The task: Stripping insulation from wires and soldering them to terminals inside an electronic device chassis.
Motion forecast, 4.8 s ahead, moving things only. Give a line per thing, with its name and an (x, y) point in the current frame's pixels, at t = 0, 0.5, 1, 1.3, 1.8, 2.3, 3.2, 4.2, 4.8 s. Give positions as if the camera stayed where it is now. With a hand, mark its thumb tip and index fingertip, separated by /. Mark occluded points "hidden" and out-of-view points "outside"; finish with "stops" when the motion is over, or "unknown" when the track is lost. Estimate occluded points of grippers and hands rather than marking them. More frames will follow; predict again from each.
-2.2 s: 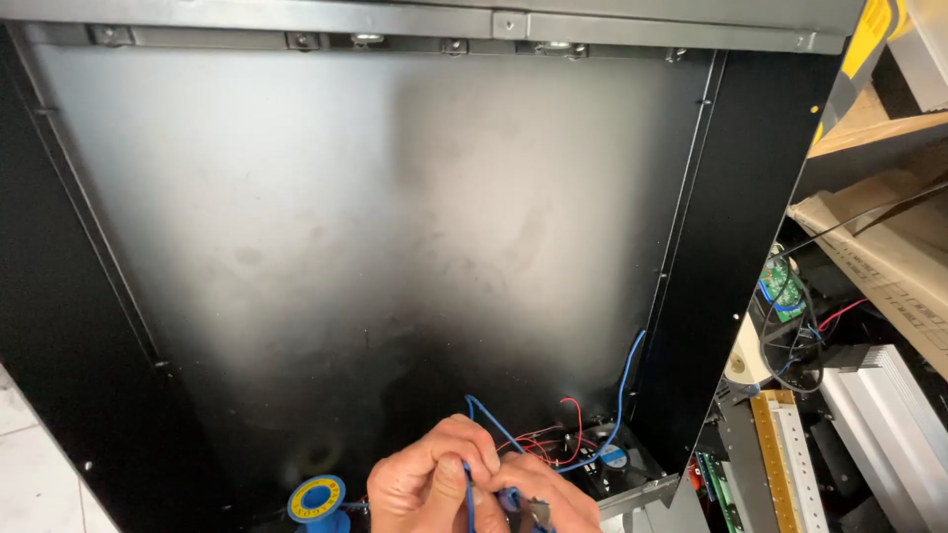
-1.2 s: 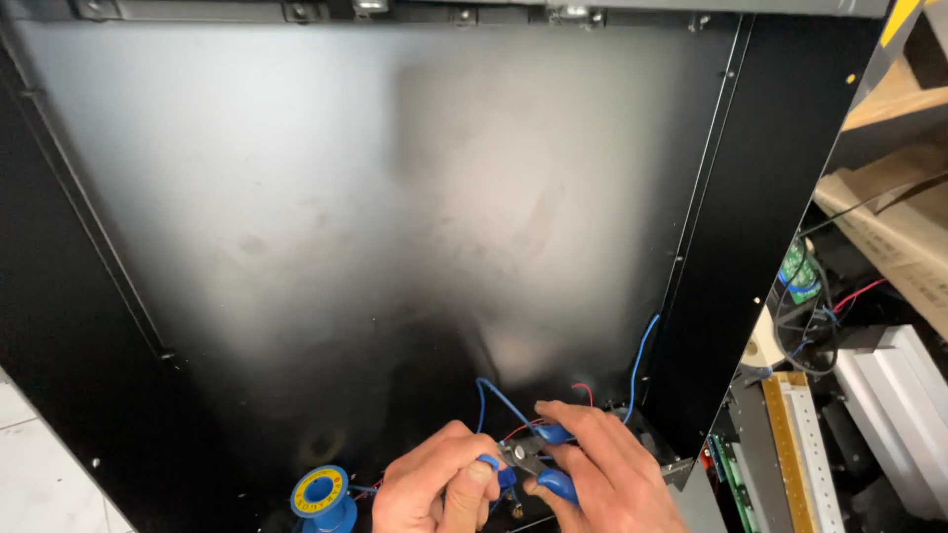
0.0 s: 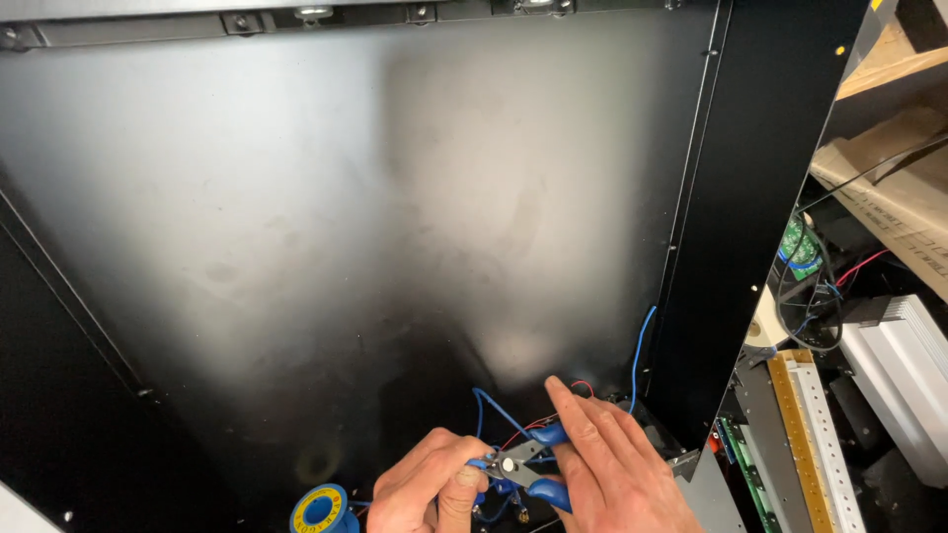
blue-handled wire cutters: (535, 466) (534, 467) (538, 474) (761, 357) (562, 461) (560, 406) (560, 449) (563, 446) (566, 443)
long blue wire: (477, 463) (477, 462) (486, 467) (470, 465) (475, 450) (528, 480) (502, 456) stops
left hand: (475, 457)/(500, 460) (475, 457)/(500, 459) (480, 455)/(498, 470) (465, 463)/(495, 461) (460, 455)/(464, 420) (506, 489)/(524, 487) (491, 460)/(505, 480) (490, 462)/(505, 476) (493, 463)/(510, 474)
right hand: (561, 454)/(561, 451) (523, 480)/(560, 460) (509, 503)/(567, 490) (724, 363)/(675, 376) (502, 472)/(505, 481) (548, 422)/(542, 433) (577, 441)/(591, 430) (579, 433)/(588, 420) (577, 429)/(584, 409)

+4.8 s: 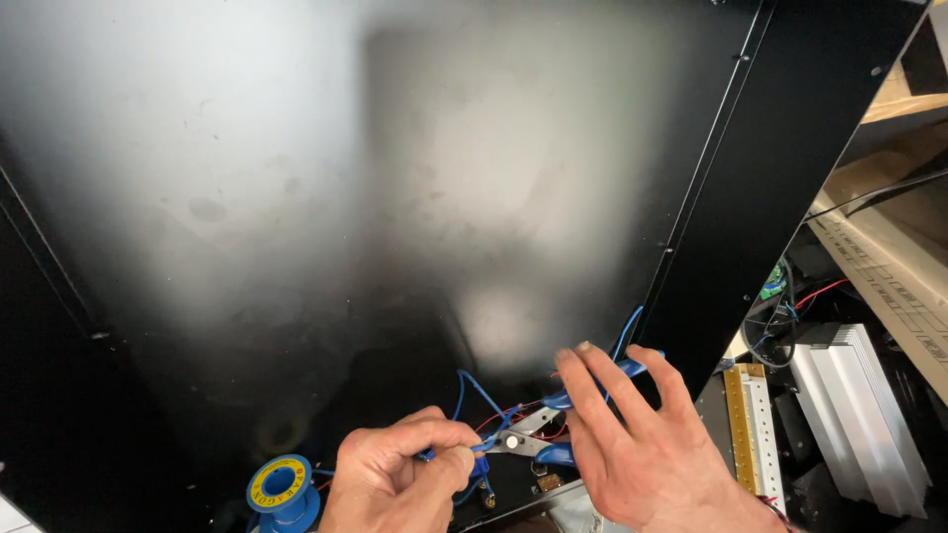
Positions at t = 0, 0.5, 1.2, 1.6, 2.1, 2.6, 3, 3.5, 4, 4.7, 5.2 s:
blue-handled wire cutters: (550, 431) (580, 465) (530, 441) (564, 452) (545, 449) (542, 447) (542, 449) (542, 445) (540, 446) (543, 446) (709, 385)
long blue wire: (486, 443) (499, 453) (479, 456) (480, 465) (477, 461) (477, 457) (480, 457) (479, 458) (477, 460) (482, 452) (483, 440)
left hand: (472, 445)/(488, 457) (492, 456)/(498, 473) (471, 473)/(499, 443) (477, 468)/(500, 453) (471, 468)/(495, 445) (471, 463)/(497, 441) (475, 463)/(501, 447) (476, 462)/(500, 442) (474, 464)/(500, 446) (478, 458)/(502, 444) (477, 448)/(505, 426)
right hand: (563, 418)/(570, 398) (560, 452)/(532, 429) (472, 462)/(463, 456) (555, 475)/(570, 444) (560, 450)/(571, 431) (553, 435)/(567, 425) (541, 454)/(571, 440) (562, 428)/(564, 422) (555, 426)/(570, 428) (521, 471)/(580, 448) (694, 370)/(631, 383)

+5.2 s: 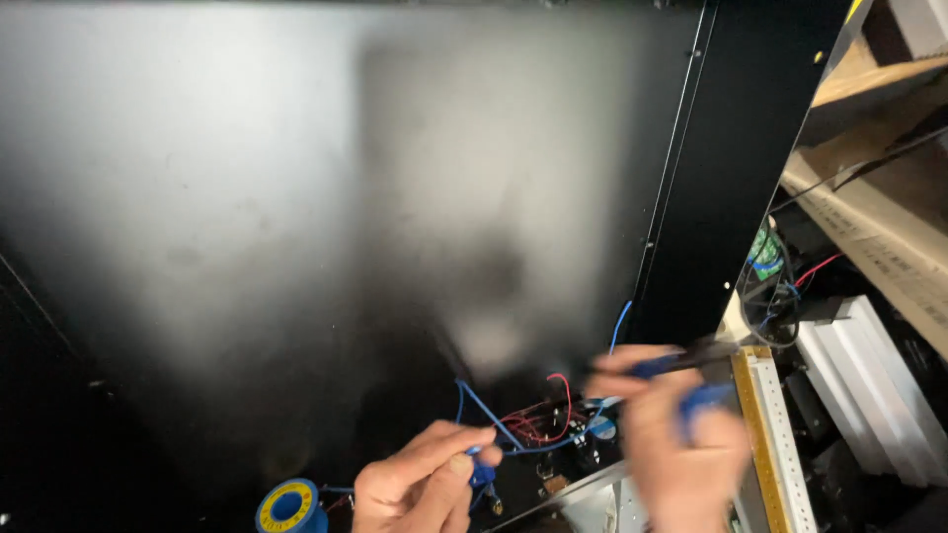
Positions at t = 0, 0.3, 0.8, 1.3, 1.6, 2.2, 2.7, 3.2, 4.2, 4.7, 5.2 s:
blue-handled wire cutters: (689, 376) (535, 444) (534, 457) (543, 409) (550, 408) (507, 476) (499, 489) (497, 487) (708, 400) (520, 452) (516, 451)
long blue wire: (474, 450) (462, 456) (467, 446) (505, 473) (493, 463) (432, 436) (435, 450) (430, 454) (438, 443) (464, 487) (449, 452)
left hand: (468, 458)/(494, 434) (451, 467)/(481, 441) (439, 449)/(460, 413) (489, 477)/(507, 483) (487, 476)/(503, 479) (440, 452)/(464, 433) (438, 471)/(462, 447) (437, 471)/(463, 458) (437, 457)/(450, 452) (456, 491)/(478, 498) (448, 467)/(463, 454)
right hand: (674, 362)/(614, 381) (469, 470)/(477, 407) (498, 456)/(493, 456) (516, 439)/(510, 455) (516, 417)/(503, 404) (481, 488)/(510, 465) (480, 491)/(509, 492) (475, 511)/(486, 489) (662, 384)/(641, 413) (464, 471)/(453, 488) (520, 444)/(518, 417)

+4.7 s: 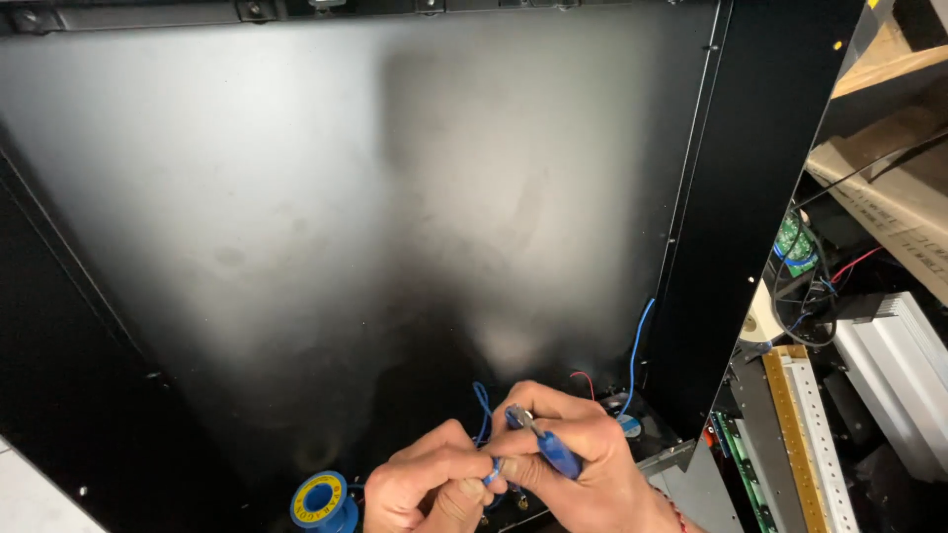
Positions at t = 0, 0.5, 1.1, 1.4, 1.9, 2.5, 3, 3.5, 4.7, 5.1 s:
blue-handled wire cutters: (545, 440) (541, 441) (543, 436) (558, 429) (546, 434) (540, 443) (612, 404) (554, 433) (514, 478) (506, 479)
long blue wire: (492, 472) (477, 440) (480, 443) (477, 434) (475, 433) (478, 443) (500, 447) (497, 429) (438, 446) (429, 447)
left hand: (483, 475)/(506, 484) (476, 454)/(490, 443) (479, 455)/(495, 461) (471, 447)/(492, 449) (480, 451)/(497, 450) (480, 455)/(484, 473) (480, 460)/(494, 456) (491, 453)/(508, 445) (438, 450)/(467, 438) (433, 453)/(462, 443)
right hand: (491, 456)/(481, 473) (546, 434)/(543, 408) (552, 422)/(567, 428) (538, 441)/(567, 421) (558, 434)/(557, 407) (568, 428)/(575, 448) (560, 413)/(551, 394) (541, 447)/(539, 446) (494, 493)/(532, 479) (486, 496)/(529, 478)

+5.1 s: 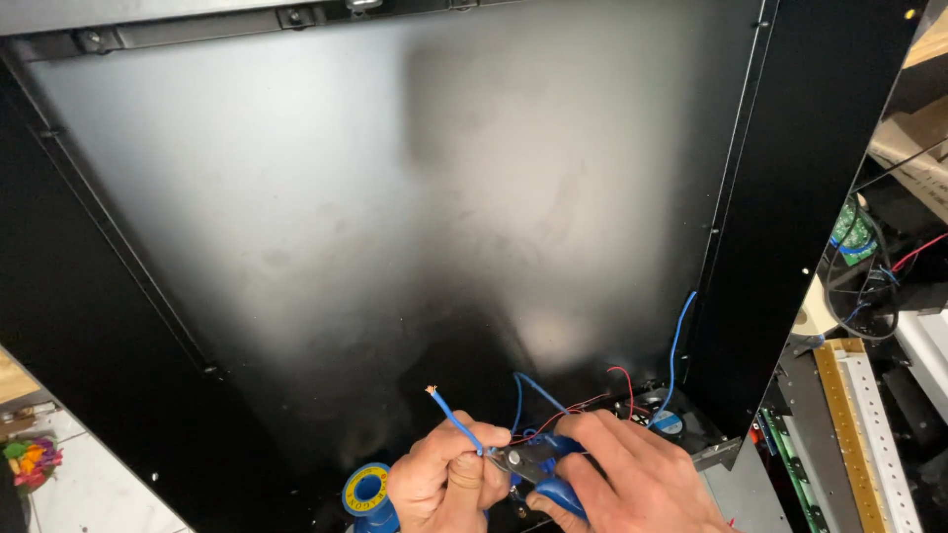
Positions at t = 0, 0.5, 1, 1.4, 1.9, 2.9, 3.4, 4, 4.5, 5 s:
blue-handled wire cutters: (547, 471) (547, 472) (553, 469) (574, 474) (589, 447) (610, 430) (617, 440) (617, 445) (629, 462) (663, 450)
long blue wire: (471, 438) (478, 444) (488, 446) (505, 440) (527, 406) (544, 440) (557, 481) (557, 477) (563, 480) (561, 460)
left hand: (475, 444)/(503, 435) (485, 449)/(513, 440) (493, 449)/(523, 450) (510, 453)/(522, 434) (519, 427)/(538, 445) (530, 454)/(550, 475) (546, 478)/(559, 506) (547, 472)/(547, 513) (549, 479)/(547, 521) (545, 464)/(553, 494)
right hand: (527, 487)/(570, 471) (532, 488)/(580, 468) (537, 495)/(595, 485) (552, 494)/(609, 477) (565, 460)/(601, 485) (650, 401)/(633, 378) (633, 398)/(647, 415) (648, 412)/(663, 419) (682, 446)/(692, 457) (628, 451)/(664, 465)

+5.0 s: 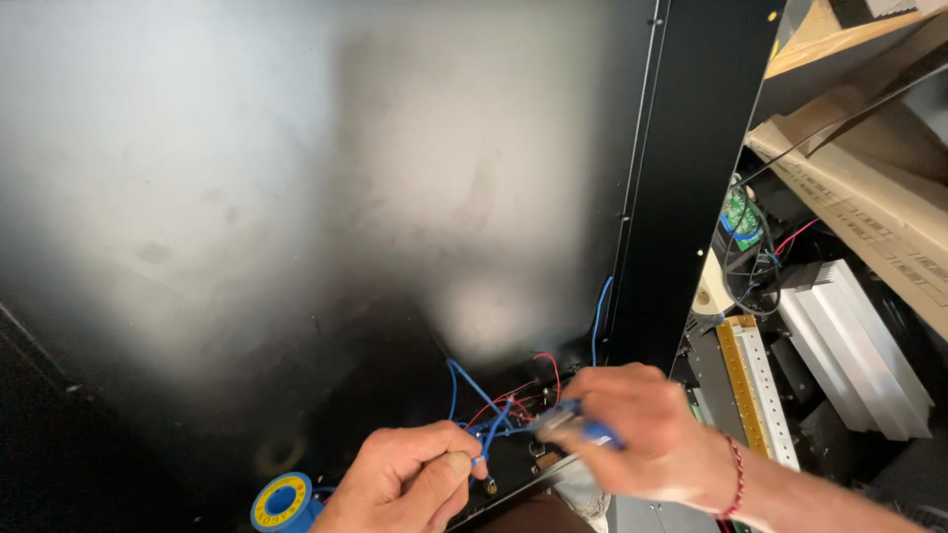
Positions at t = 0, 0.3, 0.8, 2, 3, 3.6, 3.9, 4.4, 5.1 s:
blue-handled wire cutters: (579, 425) (587, 410) (528, 404) (569, 350) stops
long blue wire: (486, 446) (484, 448) (483, 422) (486, 433) (493, 445) (482, 476) (491, 445) (421, 485) (409, 487)
blue solder spool with yellow label: (287, 506) (287, 506) (287, 506) (287, 506) (287, 506) (287, 506) (334, 504) (334, 481) (334, 481)
left hand: (470, 451)/(479, 481) (467, 454)/(480, 480) (453, 415)/(452, 455) (455, 438)/(455, 457) (454, 446)/(445, 487) (454, 464)/(426, 518) outside (192, 402)/(246, 345) (426, 504)/(438, 513)
right hand: (545, 429)/(581, 439) (539, 423)/(543, 414) (501, 413)/(518, 432) (518, 419)/(527, 415) (539, 446)/(534, 448) (489, 466)/(493, 454) (772, 321)/(747, 332) (641, 412)/(636, 417) (555, 463)/(547, 470)

